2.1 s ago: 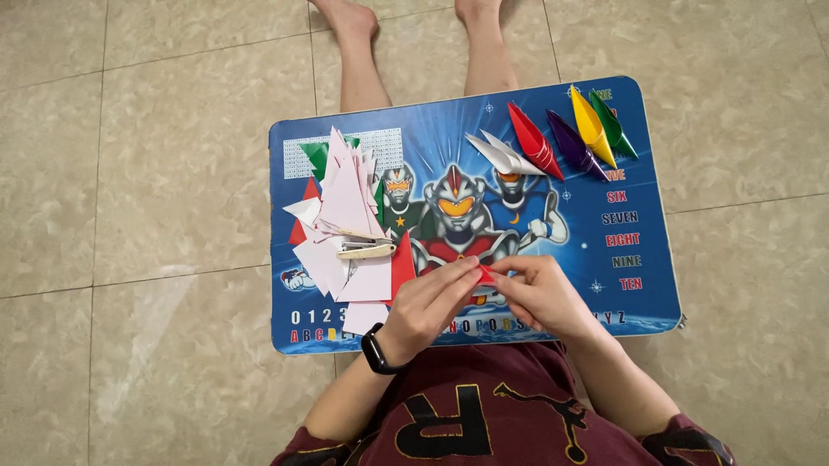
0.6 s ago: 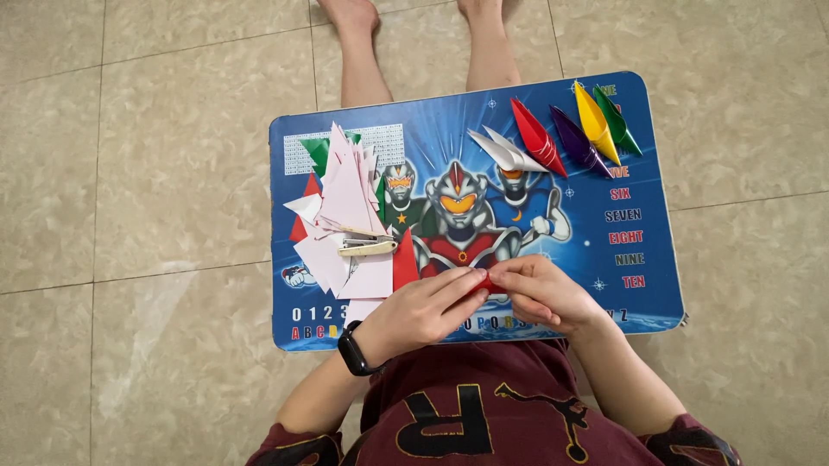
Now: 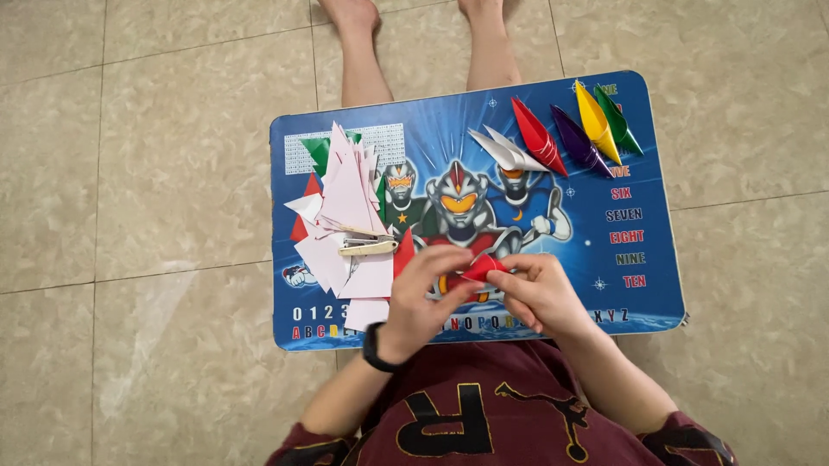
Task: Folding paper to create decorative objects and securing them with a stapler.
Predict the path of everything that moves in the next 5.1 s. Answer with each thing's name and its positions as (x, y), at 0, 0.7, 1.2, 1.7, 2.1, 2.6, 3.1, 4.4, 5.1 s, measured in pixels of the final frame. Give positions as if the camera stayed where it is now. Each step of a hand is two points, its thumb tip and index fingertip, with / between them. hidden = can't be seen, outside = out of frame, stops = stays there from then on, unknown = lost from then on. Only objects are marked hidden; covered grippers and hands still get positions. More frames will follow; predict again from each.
red paper cone: (481, 269) (477, 254) (483, 247) (481, 261) (405, 259) (341, 263) (362, 250) (389, 264) (368, 247)
cream stapler: (367, 245) (367, 245) (367, 245) (367, 245) (367, 245) (346, 264) (360, 263) (380, 278) (387, 269)
left hand: (486, 296)/(483, 268) (455, 257)/(454, 249) (469, 258)/(469, 254) (469, 260)/(469, 250) (395, 264)/(392, 257) (326, 264)/(326, 260) (350, 257)/(345, 255) (402, 301)/(381, 265) (343, 256)/(353, 253)
right hand: (495, 273)/(486, 281) (485, 265)/(466, 262) (490, 265)/(474, 252) (492, 255)/(485, 263) (475, 238)/(459, 247) (371, 268)/(360, 245) (408, 278)/(396, 247) (421, 291)/(413, 259) (407, 289)/(405, 250)

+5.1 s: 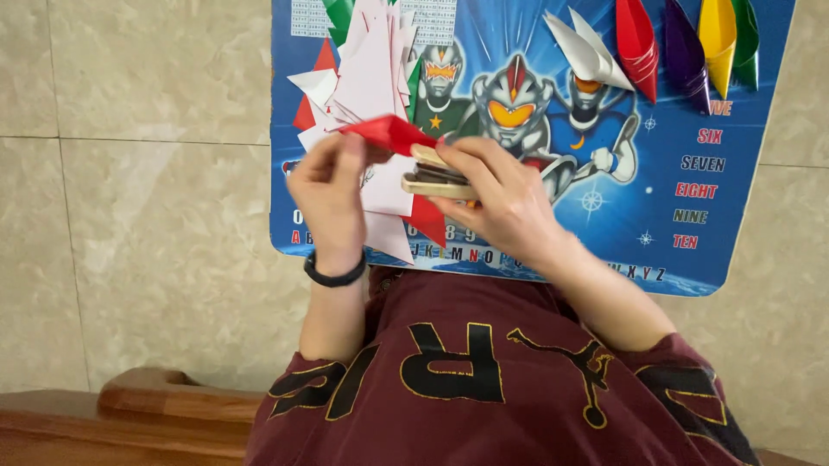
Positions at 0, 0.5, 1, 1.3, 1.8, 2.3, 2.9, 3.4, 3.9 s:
red paper cone: (391, 135) (416, 120) (474, 135) (504, 137) (497, 140) (523, 154) (484, 157) (475, 138) (486, 125)
cream stapler: (439, 176) (426, 218) (444, 218) stops
stack of red paper cones: (636, 47) (636, 47) (636, 47) (636, 47) (636, 47) (636, 47) (636, 47) (636, 52) (540, 98)
left hand: (359, 142)/(370, 140) (363, 152)/(371, 129) (430, 176)/(434, 146) (451, 187)/(457, 157) (442, 174)/(449, 144) (452, 172)/(449, 137) (493, 201)/(484, 194) (500, 179)/(491, 171) (513, 161)/(511, 153)
right hand: (436, 196)/(444, 147) (455, 209)/(450, 171) (456, 204)/(458, 187) (477, 165)/(465, 181) (469, 182)/(475, 156) (542, 126)/(524, 139) (630, 74)/(606, 77) (639, 87)/(656, 69) (580, 141)/(590, 113)

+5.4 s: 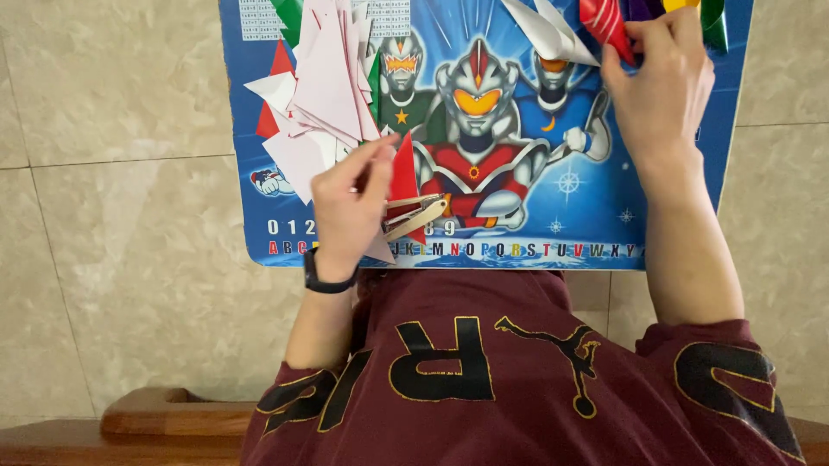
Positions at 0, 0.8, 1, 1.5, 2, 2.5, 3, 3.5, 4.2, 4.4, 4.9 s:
cream stapler: (414, 215) (414, 215) (414, 215) (414, 215) (414, 215) (408, 188) (353, 161) stops
red triangular paper sheet: (404, 181) (404, 181) (404, 181) (404, 181) (404, 181) (404, 181) (413, 202) (435, 235) (455, 205) (452, 187) (487, 204)
stack of white paper cones: (551, 34) (553, 11) (570, 21) (574, 16) (573, 46) stops
left hand: (391, 155)/(396, 135) (377, 159)/(382, 143) (380, 158)/(385, 143) (346, 151)/(339, 133) (379, 182)/(362, 137) (383, 222)/(366, 232) (458, 272)/(468, 228) (430, 272)/(449, 248) (395, 191)/(442, 175) (427, 180)/(443, 163) (466, 197)/(474, 188)
right hand: (617, 56)/(630, 38) (571, 55)/(569, 31) (582, 52)/(589, 10) (568, 83)/(578, 39) (451, 186)/(442, 160) (429, 215)/(417, 183) (391, 170)/(363, 127) (491, 188)/(483, 157) (504, 180)/(503, 173) (512, 174)/(513, 169) (532, 179)/(520, 166)

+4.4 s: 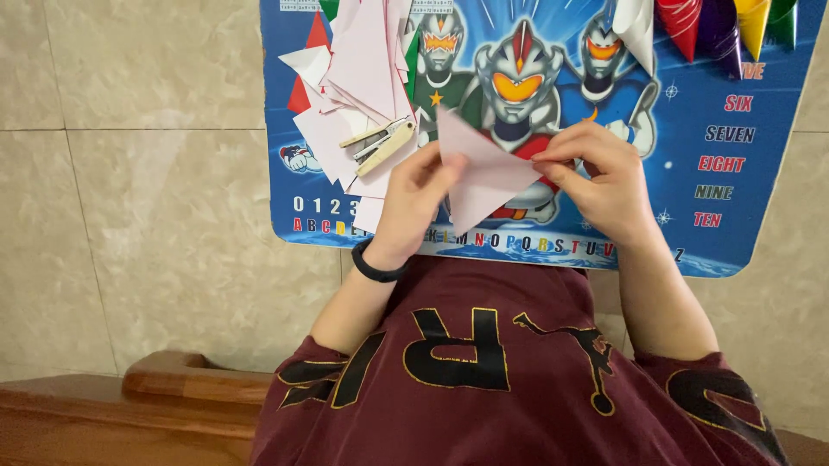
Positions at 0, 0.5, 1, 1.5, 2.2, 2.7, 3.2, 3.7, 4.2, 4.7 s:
red triangular paper sheet: (481, 172) (514, 192) (498, 147) (501, 152) (512, 153) (507, 153) (509, 153) (496, 145) stops
left hand: (455, 163)/(472, 149) (493, 185)/(501, 177) (493, 190)/(508, 168) (495, 189)/(501, 172) (499, 150)/(496, 144) (500, 145)/(494, 140) (501, 144)/(495, 139) (503, 182)/(510, 144) (501, 185)/(507, 145) (501, 189)/(507, 145)
right hand: (542, 166)/(543, 160) (562, 172)/(552, 157) (573, 159)/(564, 151) (527, 195)/(520, 173) (531, 170)/(526, 152) (531, 170)/(526, 151) (530, 170)/(524, 151) (538, 181)/(534, 149) (553, 184)/(549, 157) (544, 182)/(553, 145)

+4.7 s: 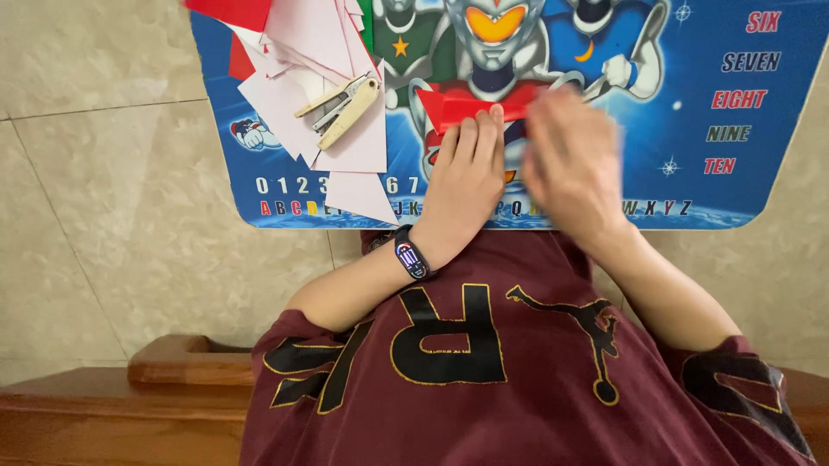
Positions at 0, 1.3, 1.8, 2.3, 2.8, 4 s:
red triangular paper sheet: (469, 109) (487, 109) (479, 106) (492, 100) (469, 118) (490, 143)
left hand: (487, 157)/(489, 105) (505, 169)/(475, 98) (479, 171)/(461, 107) (476, 136)/(461, 83) (465, 143)/(473, 110) (483, 139)/(478, 121)
right hand: (536, 144)/(544, 99) (542, 152)/(549, 116) (548, 146)/(551, 109) (542, 139)/(552, 101) (530, 145)/(522, 115) (519, 151)/(526, 111)

